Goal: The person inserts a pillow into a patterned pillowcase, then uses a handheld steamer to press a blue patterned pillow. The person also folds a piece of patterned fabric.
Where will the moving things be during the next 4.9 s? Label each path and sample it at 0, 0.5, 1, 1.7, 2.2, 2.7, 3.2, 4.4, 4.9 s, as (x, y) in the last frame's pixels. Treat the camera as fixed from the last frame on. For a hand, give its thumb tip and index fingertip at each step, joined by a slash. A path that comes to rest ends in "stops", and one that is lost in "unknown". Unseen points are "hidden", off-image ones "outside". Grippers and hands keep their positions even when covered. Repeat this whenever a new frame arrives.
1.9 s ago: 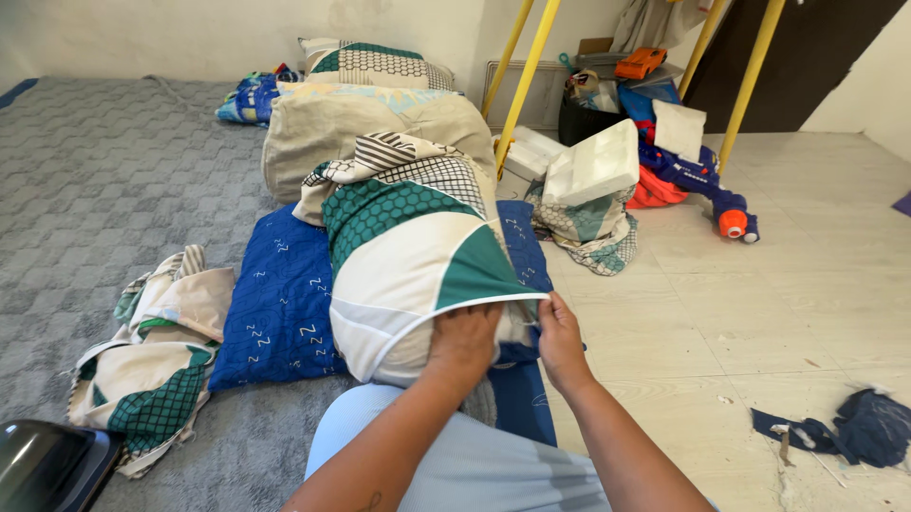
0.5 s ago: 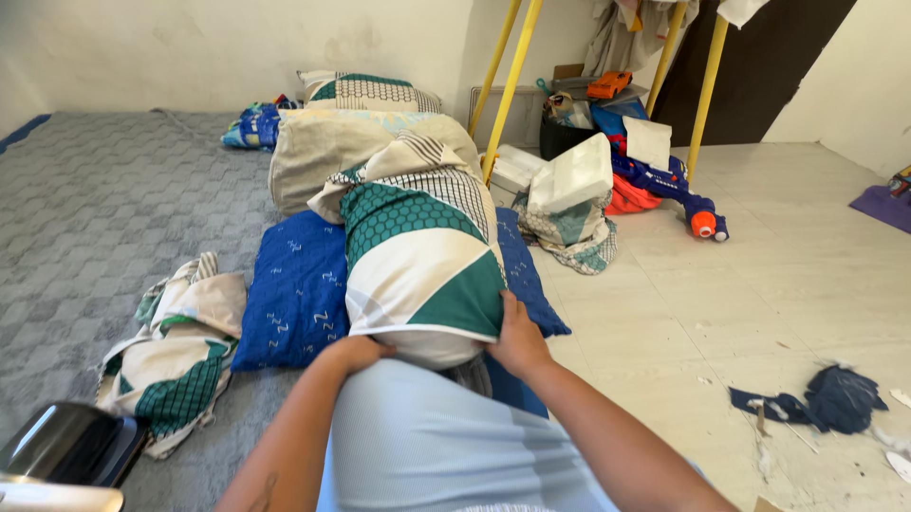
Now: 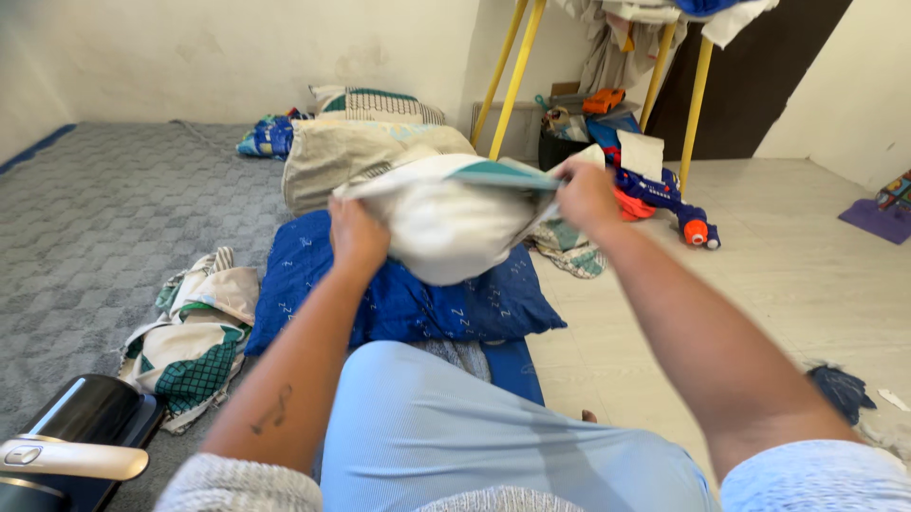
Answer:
green and white patterned pillowcase: (448, 192) (503, 229) (529, 210) (524, 164) (502, 218) (469, 51) (441, 247) stops
white pillow: (453, 235) (520, 83) (557, 89) (527, 46) hidden hidden hidden hidden hidden
left hand: (375, 219)/(359, 200) (384, 67)/(408, 64) (409, 58)/(428, 67) (367, 15)/(392, 18) (364, 63)/(382, 76) (294, 27)/(277, 5) (347, 327)/(345, 322) (407, 299)/(391, 295) (398, 302)/(392, 300)
right hand: (562, 186)/(554, 179) (671, 37)/(678, 24) (701, 57)/(698, 54) (749, 7)/outside (658, 63)/(648, 56) outside/(675, 0) (540, 319)/(534, 314) (393, 325)/(412, 328) (395, 320)/(401, 326)

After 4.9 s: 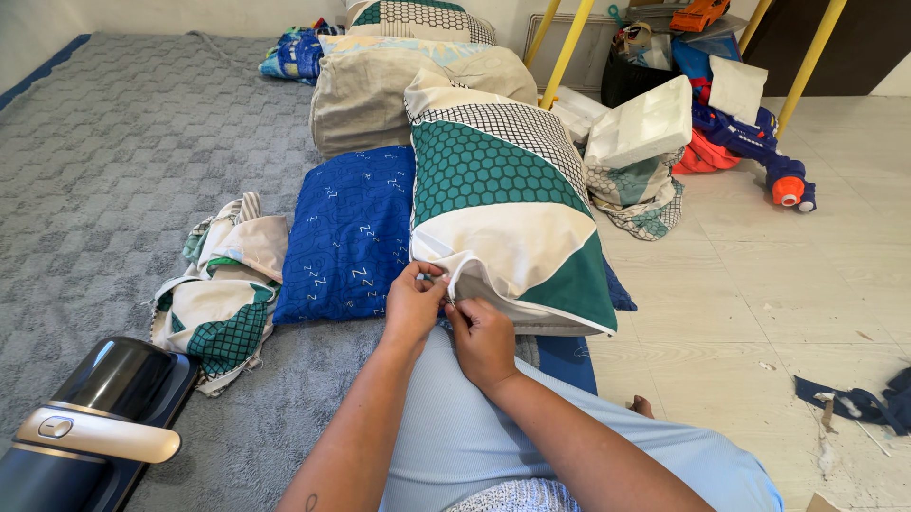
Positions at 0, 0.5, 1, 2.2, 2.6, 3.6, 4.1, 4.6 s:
left hand: (449, 279)/(442, 274) (454, 273)/(431, 253) (439, 273)/(429, 254) (405, 267)/(407, 259) (397, 269)/(400, 263) (378, 279)/(361, 272) (468, 288)/(456, 265) (483, 300)/(487, 300)
right hand: (447, 307)/(453, 313) (454, 291)/(457, 297) (460, 290)/(461, 298) (488, 306)/(490, 314) (472, 313)/(472, 315) (519, 307)/(522, 313) (525, 310)/(525, 321) (510, 315)/(510, 325)

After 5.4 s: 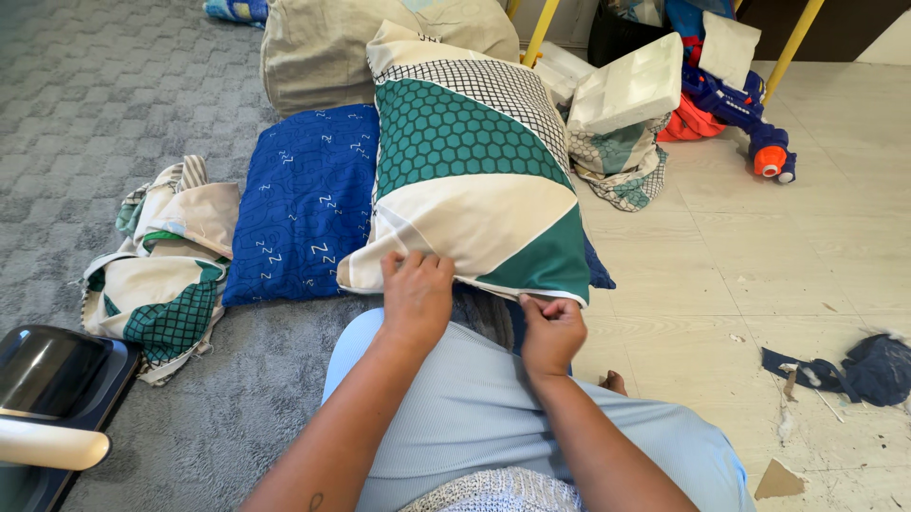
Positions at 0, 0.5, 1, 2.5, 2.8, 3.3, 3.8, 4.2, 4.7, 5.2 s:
green and white patterned pillowcase: (477, 171) (459, 176) (459, 177) (506, 130) (498, 197) (490, 97) (462, 176) (454, 193) (456, 205) (463, 194)
left hand: (443, 277)/(446, 276) (431, 284)/(431, 287) (399, 161)/(358, 154) (448, 154)/(428, 152) (443, 147)/(410, 175) (496, 207)/(459, 198) (483, 131)/(423, 40) (449, 148)/(421, 108) (391, 195)/(304, 203) (395, 201)/(380, 229)
right hand: (525, 296)/(543, 312) (588, 285)/(642, 258) (498, 182)/(516, 160) (618, 143)/(603, 161) (589, 144)/(597, 161) (618, 24)/(633, 45) (518, 121)/(584, 56) (470, 186)/(489, 148) (550, 244)/(607, 223) (537, 254)/(575, 215)

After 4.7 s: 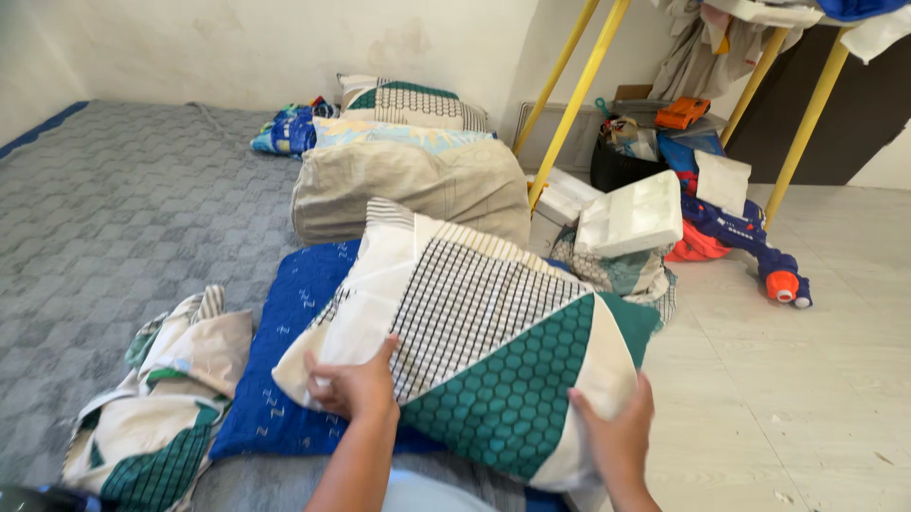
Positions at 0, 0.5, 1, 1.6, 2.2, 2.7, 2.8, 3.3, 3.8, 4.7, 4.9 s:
green and white patterned pillowcase: (470, 348) (478, 332) (446, 279) (268, 178) stops
blue pillow with Z pattern: (285, 377) (285, 377) (285, 377) (285, 377) (417, 348) (400, 330) (378, 336) (370, 398) (359, 395) stops
navy and gold handheld steamer: (36, 502) (36, 502) (36, 502) (36, 502) (36, 502) (36, 502) (36, 502) outside outside (551, 386) (553, 383)
left hand: (404, 338)/(316, 346) (407, 345)/(391, 364) (324, 331)/(331, 318) (265, 226)/(241, 218) (282, 396)/(233, 397) (245, 322)/(228, 306) (210, 348)/(184, 330) outside (125, 474)/(78, 480) outside/(561, 445) outside/(557, 486)
right hand: (570, 392)/(629, 370) (556, 414)/(595, 369) (491, 397)/(536, 308) (462, 240)/(465, 209) (438, 425)/(447, 365) (496, 374)/(472, 342) (484, 379)/(463, 350) (430, 466)/(423, 434) (389, 465)/(385, 432) (574, 397)/(556, 417) (576, 394)/(562, 415)

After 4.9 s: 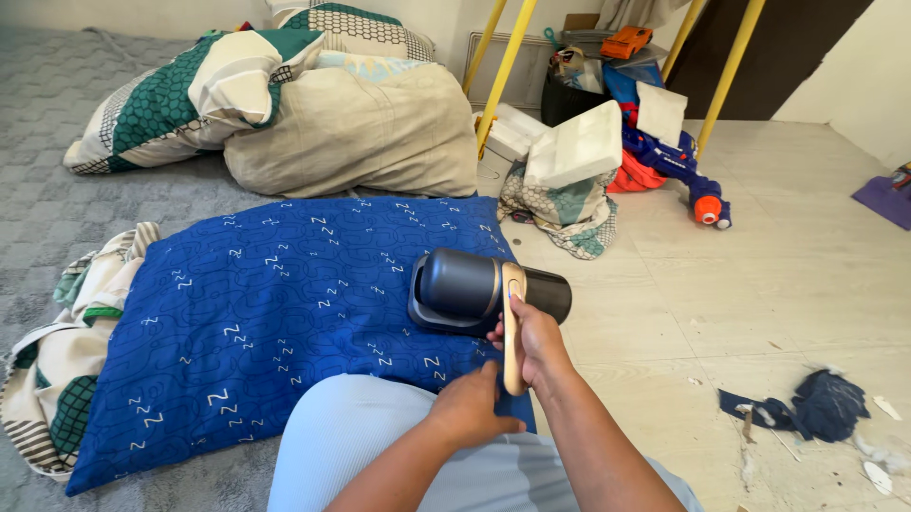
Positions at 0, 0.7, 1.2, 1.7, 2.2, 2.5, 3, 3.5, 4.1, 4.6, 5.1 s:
navy and gold handheld steamer: (495, 292) (487, 291) (474, 281) (468, 270) (462, 256) (460, 253) (446, 222) (433, 193) (425, 180) (420, 171) (418, 167)
left hand: (521, 435)/(496, 372) (505, 448)/(489, 383) (501, 428)/(490, 370) (500, 424)/(490, 364) (499, 423)/(492, 359) (501, 419)/(493, 357) (501, 412)/(495, 350) (502, 407)/(496, 346) (501, 405)/(496, 342) (500, 402)/(496, 340) (500, 398)/(495, 337)
right hand: (514, 296)/(502, 315) (502, 305)/(498, 325) (482, 298)/(503, 315) (477, 283)/(498, 302) (469, 267)/(492, 283) (468, 261)/(491, 277) (453, 229)/(475, 244) (441, 199)/(462, 213) (431, 181)/(451, 194) (425, 172)/(443, 184) (421, 166)/(440, 178)

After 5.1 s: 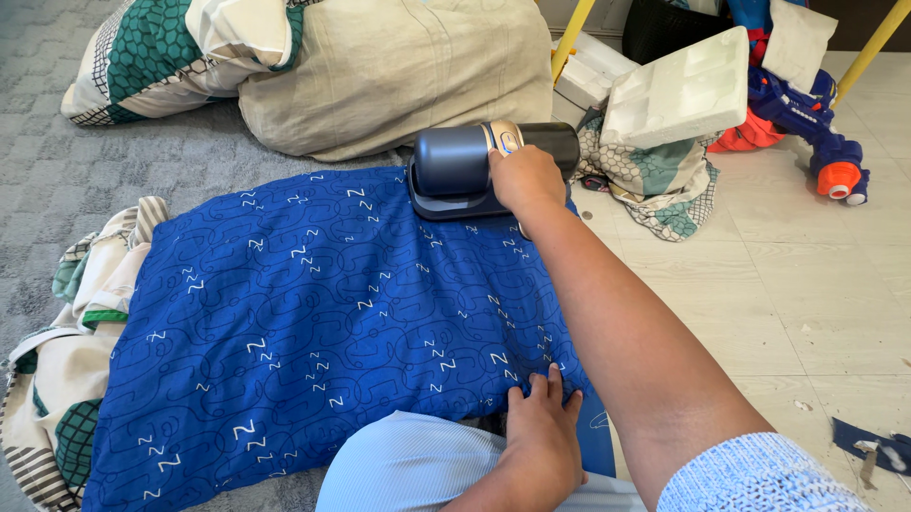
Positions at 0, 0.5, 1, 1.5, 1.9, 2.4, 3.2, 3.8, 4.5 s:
navy and gold handheld steamer: (494, 161) (492, 155) (499, 166) (311, 193) (26, 446) (77, 422) (219, 382) (276, 353) (343, 329)
left hand: (582, 481)/(574, 388) (577, 436)/(558, 363) (151, 417)/(100, 414) (99, 444)/(119, 451) (59, 449)/(93, 447) (72, 438)/(100, 439) (73, 433)/(98, 430) (80, 437)/(105, 433) (85, 434)/(107, 441)
right hand: (493, 152)/(514, 167) (491, 147)/(513, 163) (498, 163)/(524, 174) (330, 211)/(391, 200) (22, 463)/(128, 390) (77, 444)/(170, 378) (238, 407)/(302, 351) (295, 376)/(353, 328) (360, 351)/(412, 309)

